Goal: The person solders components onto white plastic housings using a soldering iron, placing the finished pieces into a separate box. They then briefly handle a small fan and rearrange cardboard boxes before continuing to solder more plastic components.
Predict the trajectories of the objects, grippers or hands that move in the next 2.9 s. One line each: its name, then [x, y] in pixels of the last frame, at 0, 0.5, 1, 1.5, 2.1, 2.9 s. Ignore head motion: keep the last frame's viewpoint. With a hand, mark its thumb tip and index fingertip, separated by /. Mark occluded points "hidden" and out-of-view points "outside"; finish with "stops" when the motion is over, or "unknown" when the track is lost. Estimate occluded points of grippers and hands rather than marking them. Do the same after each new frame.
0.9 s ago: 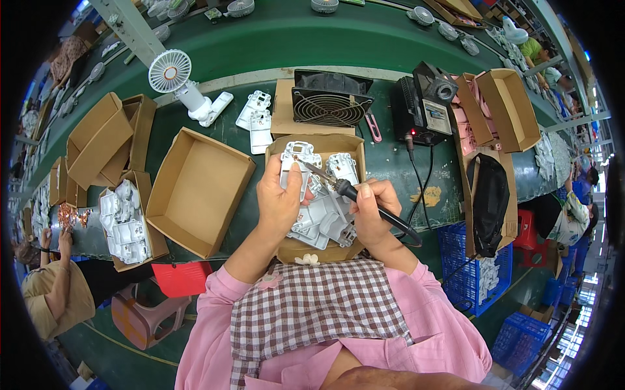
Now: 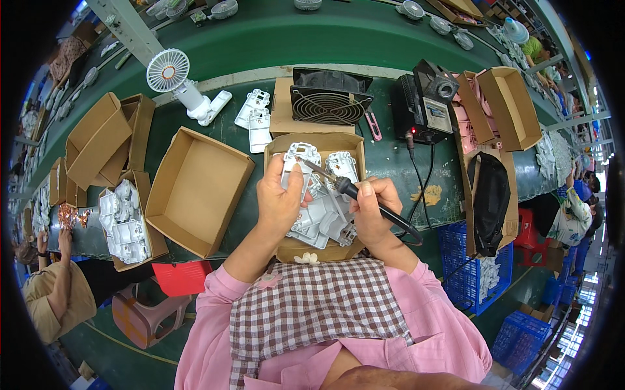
black soldering iron: [350, 189] [349, 188] [368, 187] [415, 196] [439, 197] [472, 121]
white plastic housing: [300, 168] [302, 166] [301, 184] [287, 191] hidden hidden
cardboard box of white housings: [317, 200] [317, 200] [317, 200] [307, 207] outside [311, 13]
left hand: [299, 166]/[303, 162] [298, 167]/[305, 163] [287, 191]/[269, 170] [246, 223]/[240, 225] [214, 23]/[218, 37] [258, 53]/[259, 48]
right hand: [363, 187]/[361, 191] [362, 187]/[361, 191] [383, 187]/[379, 190] [432, 199]/[424, 197] [457, 202]/[449, 204] [472, 108]/[467, 118]

